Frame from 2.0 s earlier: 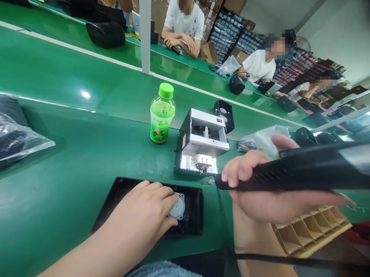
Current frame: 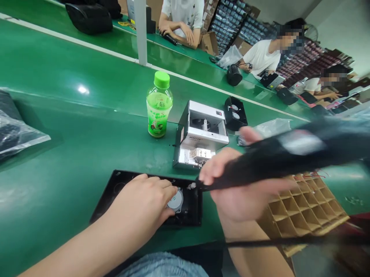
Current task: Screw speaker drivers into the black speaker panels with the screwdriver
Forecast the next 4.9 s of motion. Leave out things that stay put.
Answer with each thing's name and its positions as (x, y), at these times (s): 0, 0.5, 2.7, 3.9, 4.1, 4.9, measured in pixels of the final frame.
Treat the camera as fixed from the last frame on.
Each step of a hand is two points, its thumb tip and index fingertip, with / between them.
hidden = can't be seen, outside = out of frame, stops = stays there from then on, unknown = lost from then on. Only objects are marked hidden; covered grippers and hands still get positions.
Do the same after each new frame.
black electric screwdriver: (283, 156) (281, 121) outside (294, 262) (290, 256) (253, 228)
left hand: (166, 207)/(174, 196) (168, 208)/(174, 196) (189, 243)/(188, 247) (188, 236)/(180, 220) (170, 206)/(178, 195) (173, 207)/(178, 195)
right hand: (319, 178)/(248, 131) (323, 132)/(248, 98) unknown

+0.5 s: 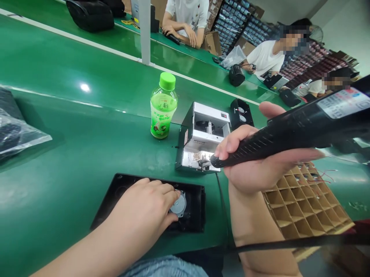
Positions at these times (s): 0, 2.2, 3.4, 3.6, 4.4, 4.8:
black electric screwdriver: (295, 131) outside outside outside (263, 243) (252, 262)
left hand: (170, 213)/(177, 201) (193, 252)/(192, 256) (193, 245)/(184, 228) (173, 212)/(181, 201) (175, 212)/(180, 200) (176, 214)/(180, 203)

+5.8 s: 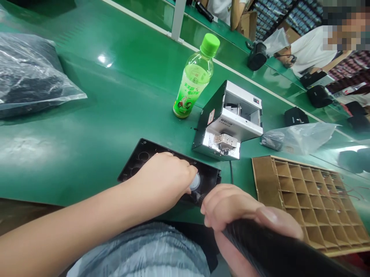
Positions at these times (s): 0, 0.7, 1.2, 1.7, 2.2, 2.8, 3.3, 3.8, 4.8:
black speaker panel with two drivers: (171, 174) (172, 172) (171, 175) (171, 173) (174, 169) (173, 169) (177, 170) (177, 170) (176, 188)
black electric screwdriver: (272, 248) (275, 237) (265, 251) (281, 252) (299, 224) (314, 198) (357, 202) outside (297, 182)
left hand: (186, 188)/(187, 179) (190, 182)/(186, 180) (183, 183)/(186, 179) (191, 183)/(187, 179) (186, 183)/(188, 176) (184, 182)/(191, 176) unknown
right hand: (261, 218)/(245, 226) (227, 214)/(243, 218) (254, 219)/(235, 223) (265, 220)/(283, 233) unknown

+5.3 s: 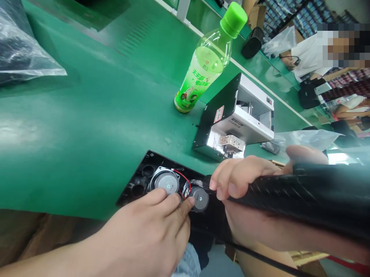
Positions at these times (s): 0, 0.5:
black electric screwdriver: (323, 214) (284, 208)

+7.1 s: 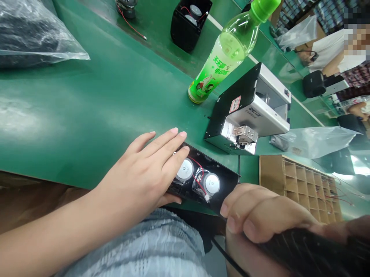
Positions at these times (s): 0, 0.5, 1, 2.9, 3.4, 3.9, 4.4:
black electric screwdriver: (301, 248) (301, 249) (289, 257) hidden (280, 273) (347, 249) outside
right hand: (298, 238)/(261, 242) (283, 228)/(251, 244) (293, 246)/(236, 254) unknown

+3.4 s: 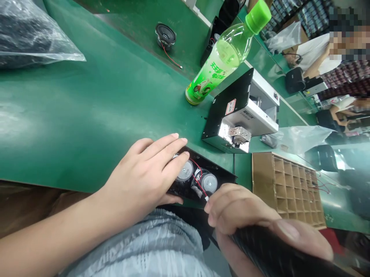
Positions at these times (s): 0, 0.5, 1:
black electric screwdriver: (275, 250) (323, 228) (362, 210)

